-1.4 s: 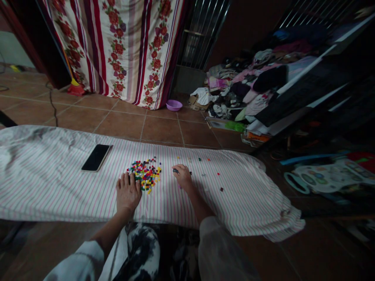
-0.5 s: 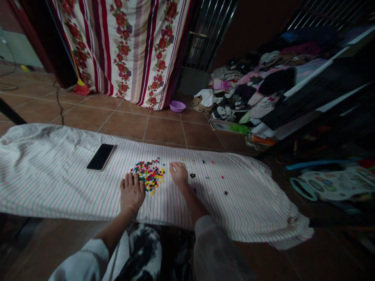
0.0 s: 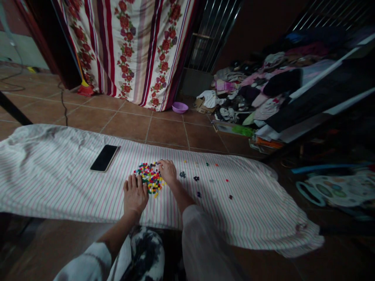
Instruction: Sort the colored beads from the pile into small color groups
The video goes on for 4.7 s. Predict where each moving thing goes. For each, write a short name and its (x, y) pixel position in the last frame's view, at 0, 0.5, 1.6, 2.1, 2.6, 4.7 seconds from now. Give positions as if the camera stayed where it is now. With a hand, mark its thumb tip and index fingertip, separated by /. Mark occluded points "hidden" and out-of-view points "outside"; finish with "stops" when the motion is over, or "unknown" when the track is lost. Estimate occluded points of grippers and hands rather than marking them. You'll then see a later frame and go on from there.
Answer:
gray bead: hidden (158, 163) (164, 163) (181, 166) (183, 172) (184, 175)
left hand: (145, 185)/(140, 176) (145, 185)/(139, 176) (146, 185)/(140, 176) (145, 185)/(139, 176) (145, 186)/(139, 176) (140, 178)/(139, 170)
right hand: (160, 166)/(157, 164) (159, 165)/(157, 164) (167, 165)/(163, 164) (183, 168)/(179, 166) (187, 174)/(182, 171) (188, 180)/(184, 172)

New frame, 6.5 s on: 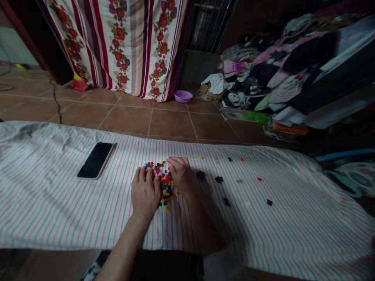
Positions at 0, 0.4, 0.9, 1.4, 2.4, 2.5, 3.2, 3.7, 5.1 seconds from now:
gray bead: hidden (162, 163) (168, 161) (198, 166) (201, 173) (200, 173) (198, 175) (199, 174) hidden
right hand: (171, 163)/(165, 161) (167, 164)/(161, 165) (171, 162)/(167, 159) (203, 168)/(196, 166) (206, 174)/(199, 170) (205, 174)/(197, 170) (203, 182)/(193, 173) (201, 182)/(195, 172) (182, 179)/(176, 176)

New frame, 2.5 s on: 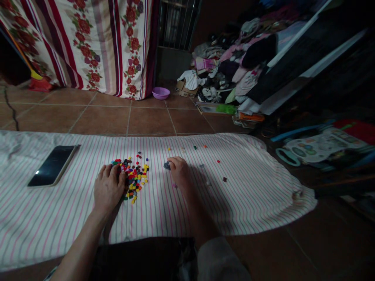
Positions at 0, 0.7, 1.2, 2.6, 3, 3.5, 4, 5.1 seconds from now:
black bead: hidden hidden hidden hidden (146, 166) (159, 164) (184, 160) (188, 165)
right hand: (172, 163)/(166, 160) (170, 170)/(161, 163) (169, 171)/(163, 162) (150, 170)/(145, 169) (152, 171)/(144, 168) (162, 165)/(158, 165) (190, 165)/(183, 162) (191, 166)/(186, 164)

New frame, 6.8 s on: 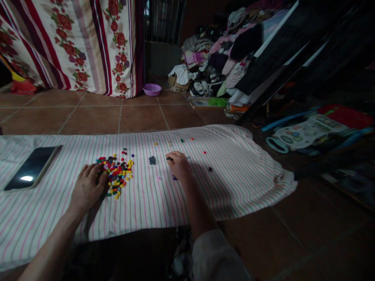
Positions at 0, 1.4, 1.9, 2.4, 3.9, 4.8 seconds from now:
left hand: (105, 174)/(104, 166) (92, 177)/(95, 170) (92, 180)/(95, 172) (94, 180)/(96, 173) (96, 178)/(99, 172) (98, 172)/(102, 168)
right hand: (170, 160)/(164, 157) (127, 176)/(123, 176) (123, 176)/(120, 178) (123, 179)/(120, 179) (112, 186)/(111, 183) (133, 167)/(126, 165)

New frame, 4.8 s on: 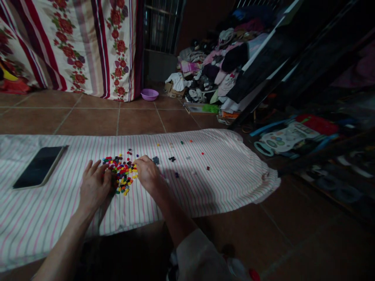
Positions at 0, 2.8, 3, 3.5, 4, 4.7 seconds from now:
light blue bead: (136, 162) (148, 145) stops
right hand: (139, 166)/(132, 164) (117, 180)/(108, 177) (141, 166)/(134, 162) (140, 163)/(133, 154) (140, 163)/(132, 156) (133, 170)/(123, 164)

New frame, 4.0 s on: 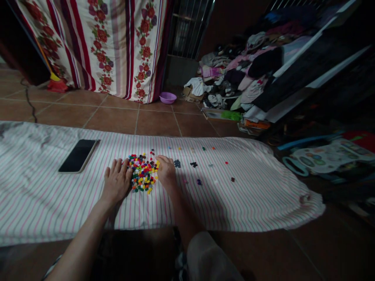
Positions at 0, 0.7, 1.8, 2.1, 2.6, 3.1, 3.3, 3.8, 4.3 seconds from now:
pink bead: hidden hidden hidden (141, 164) (151, 163) (178, 172) (182, 176) (181, 183) (183, 184)
left hand: (128, 173)/(129, 163) (139, 175)/(140, 162) (127, 176)/(128, 166) (128, 175)/(128, 166) (128, 174)/(130, 165) stops
right hand: (161, 164)/(154, 157) (155, 171)/(146, 164) (143, 165)/(141, 164) (142, 163)/(143, 164) (154, 164)/(150, 163) (182, 174)/(178, 173) (186, 178)/(183, 178) (185, 184)/(181, 186) (186, 185)/(181, 185)

